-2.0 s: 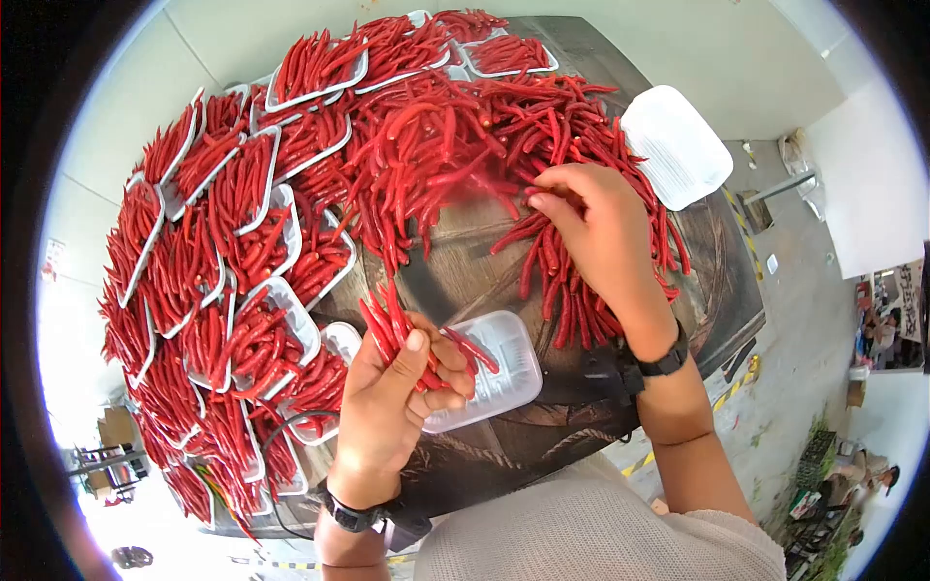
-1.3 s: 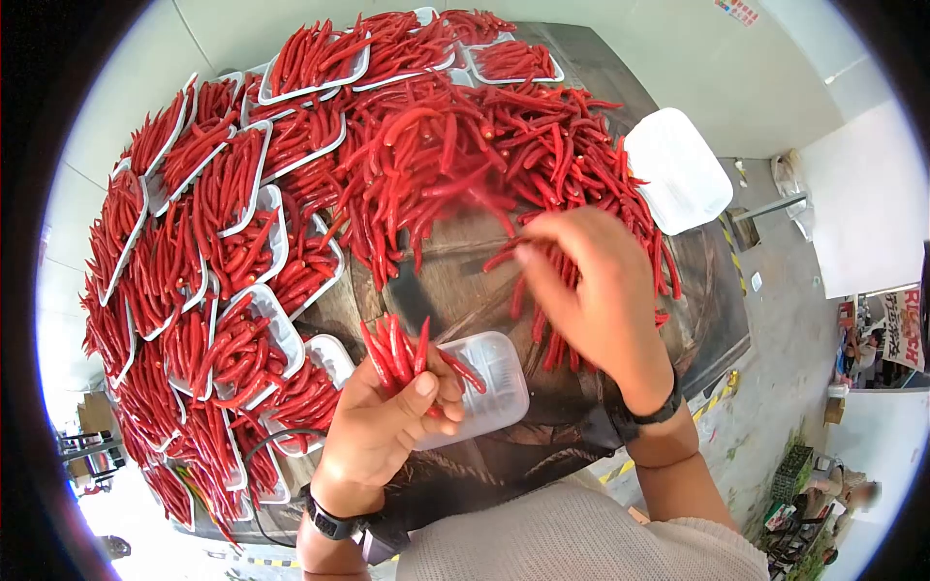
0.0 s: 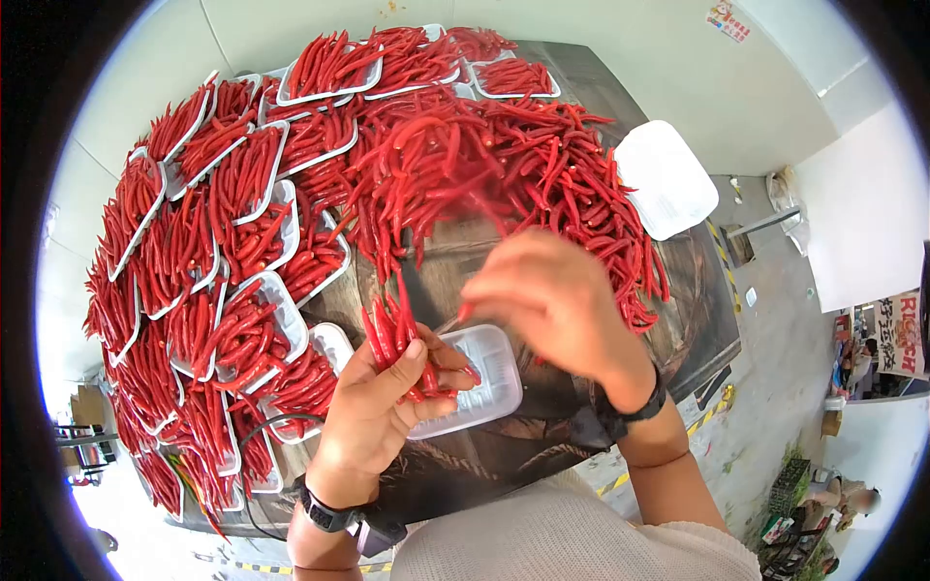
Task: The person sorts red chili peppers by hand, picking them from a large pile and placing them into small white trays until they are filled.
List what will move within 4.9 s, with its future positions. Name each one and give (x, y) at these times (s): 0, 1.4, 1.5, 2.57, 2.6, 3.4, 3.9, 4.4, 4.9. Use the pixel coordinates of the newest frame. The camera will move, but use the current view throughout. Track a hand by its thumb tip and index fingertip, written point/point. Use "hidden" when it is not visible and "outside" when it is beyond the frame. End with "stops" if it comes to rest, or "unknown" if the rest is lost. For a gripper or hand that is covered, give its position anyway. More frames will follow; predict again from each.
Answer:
bunch of red chili peppers: (401, 346) (398, 346) (390, 343) (387, 339) (386, 337) (376, 341) (388, 352) (411, 357) (407, 359)
left hand: (412, 340)/(433, 334) (423, 368)/(426, 334) (418, 361)/(425, 334) (401, 341)/(416, 324) (401, 342)/(415, 326) (414, 356)/(407, 321) (434, 383)/(423, 353) (451, 383)/(447, 347) (443, 377)/(436, 360)
right hand: (498, 302)/(489, 285) (529, 248)/(531, 228) (522, 247)/(522, 232) (481, 324)/(460, 309) (474, 347)/(451, 332) (457, 323)/(456, 304) (510, 258)/(533, 253) (457, 342)/(462, 325) (531, 268)/(536, 255)

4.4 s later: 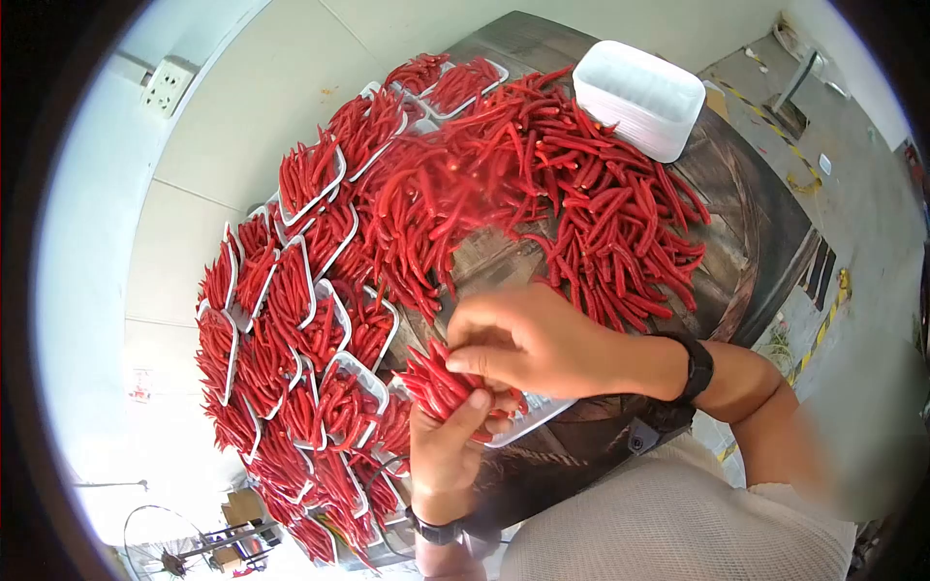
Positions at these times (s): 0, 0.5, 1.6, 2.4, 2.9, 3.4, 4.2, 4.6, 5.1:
bunch of red chili peppers: (442, 386) (433, 390) (442, 390) (440, 388) (428, 387) (400, 394) (440, 385) (436, 383) (422, 382)
left hand: (480, 398)/(475, 366) (468, 396)/(462, 382) (476, 395)/(470, 373) (480, 398)/(473, 368) (461, 391)/(460, 365) (427, 395)/(425, 375) (476, 397)/(467, 375) (474, 399)/(464, 372) (448, 394)/(446, 361)
right hand: (458, 367)/(464, 349) (537, 260)/(535, 247) (460, 369)/(464, 348) (466, 355)/(468, 331) (483, 379)/(458, 373) (522, 259)/(505, 244) (489, 409)/(477, 370) (558, 265)/(544, 251) (495, 395)/(470, 391)

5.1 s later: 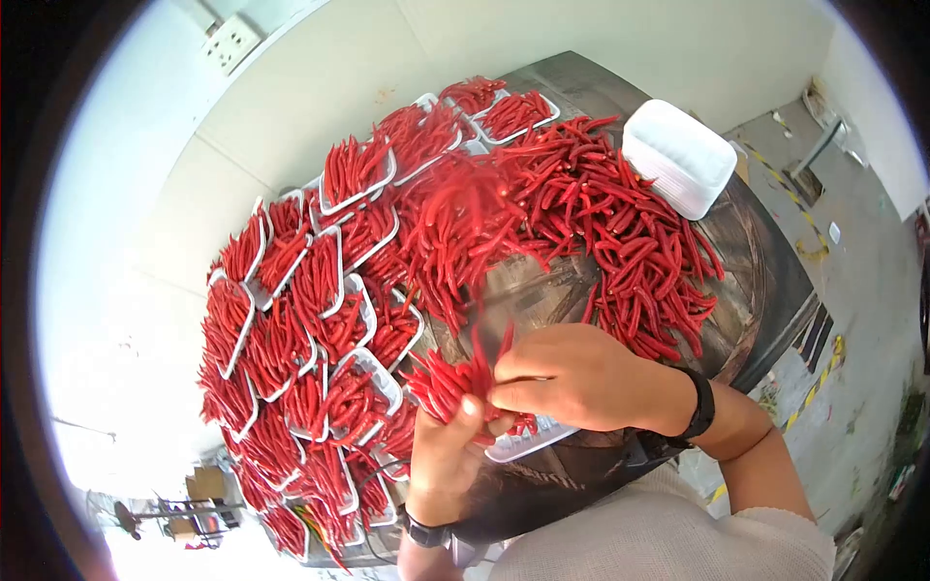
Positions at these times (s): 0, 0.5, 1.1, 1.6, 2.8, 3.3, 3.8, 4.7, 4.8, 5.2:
bunch of red chili peppers: (452, 386) (448, 391) (457, 388) (445, 390) (458, 392) (517, 390) (517, 382) (514, 387) (514, 387) (503, 387)
left hand: (478, 401)/(477, 371) (480, 411)/(474, 376) (493, 413)/(484, 374) (467, 406)/(462, 373) (503, 416)/(476, 361) (555, 438)/(503, 351) (532, 448)/(511, 417) (476, 411)/(464, 397) (465, 405)/(447, 386) (520, 414)/(469, 360)
right hand: (524, 406)/(504, 400) (579, 326)/(573, 318) (522, 408)/(506, 394) (610, 250)/(609, 243) (491, 428)/(473, 346) (482, 399)/(489, 369) (508, 364)/(523, 317) (566, 353)/(563, 293) (552, 358)/(545, 303) (513, 383)/(507, 341)

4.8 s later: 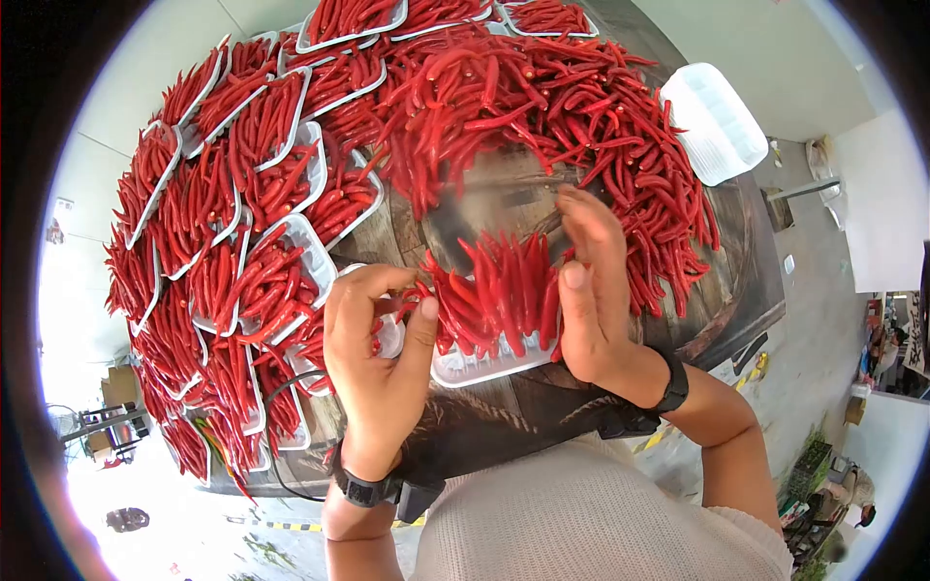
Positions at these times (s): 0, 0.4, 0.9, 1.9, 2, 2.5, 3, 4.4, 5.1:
white plastic tray: (494, 333) (494, 333) (494, 333) (494, 333) (494, 333) (494, 333) (494, 327) (283, 22) (270, 31)
bunch of red chili peppers: (503, 293) (479, 294) (499, 293) (495, 297) (495, 297) (495, 297) (489, 298) (287, 3) (273, 18)
left hand: (430, 307)/(411, 279) (490, 332)/(449, 248) (492, 337)/(442, 249) (387, 293)/(373, 262) (381, 292)/(372, 266) (366, 291)/(360, 266) (360, 295)/(351, 267) (450, 321)/(455, 309) (436, 328)/(445, 304)
right hand: (570, 268)/(570, 201) (501, 290)/(502, 236) (568, 252)/(548, 196) (581, 323)/(581, 288) (600, 318)/(599, 285) (521, 339)/(523, 322) (558, 338)/(570, 322) (333, 10)/(330, 15) (335, 19)/(343, 28)

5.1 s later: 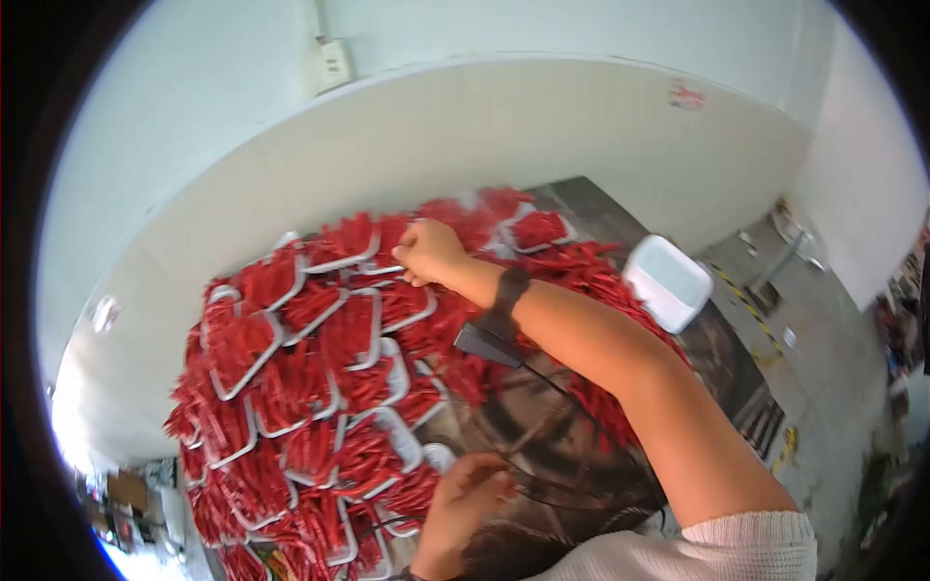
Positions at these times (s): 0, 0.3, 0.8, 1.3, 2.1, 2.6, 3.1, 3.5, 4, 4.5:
white plastic tray: (668, 276) (668, 276) (659, 283) (547, 417) (547, 470) (547, 476) stops
bunch of red chili peppers: hidden hidden hidden hidden hidden hidden (483, 449) (484, 458) (485, 457) (470, 471)
left hand: (501, 476)/(503, 461) (514, 477)/(515, 465) (527, 476)/(528, 468) (461, 463)/(459, 456) (565, 497)/(548, 460) (540, 494)/(534, 463) (478, 451)/(509, 446) (494, 457)/(518, 461) (495, 455)/(512, 460) (478, 460)/(485, 438)
right hand: (395, 255)/(400, 262) (622, 268)/(629, 254) (663, 280)/(671, 279) (588, 453)/(586, 449) (453, 348)/(457, 319) (543, 365)/(533, 350) (524, 481)/(508, 485) (544, 410)/(531, 399) (532, 405)/(515, 396) (539, 434)/(538, 424)

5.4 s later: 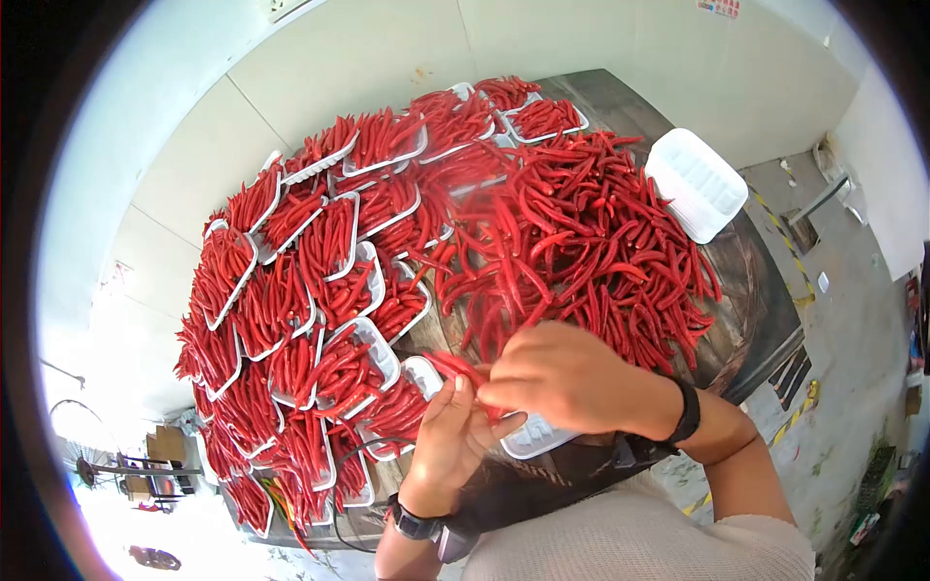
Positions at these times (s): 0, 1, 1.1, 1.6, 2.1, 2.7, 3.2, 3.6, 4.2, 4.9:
bunch of red chili peppers: (465, 378) (454, 387) (454, 387) (442, 381) (488, 395) (451, 385) (435, 384) (467, 387) (425, 384) (443, 383)
left hand: (463, 378)/(490, 366) (460, 377)/(479, 363) (465, 378)/(486, 359) (458, 380)/(472, 376) (504, 402)/(518, 393) (458, 374)/(469, 372) (463, 381)/(470, 372) (499, 395)/(502, 373) (444, 373)/(454, 361) (467, 379)/(468, 362)
right hand: (517, 406)/(500, 396) (509, 340)/(512, 328) (495, 364)/(502, 350) (525, 308)/(527, 294) (506, 374)/(496, 347) (522, 371)/(514, 360) (512, 330)/(503, 316) (500, 352)/(491, 333) (523, 348)/(511, 342) (497, 377)/(490, 353)

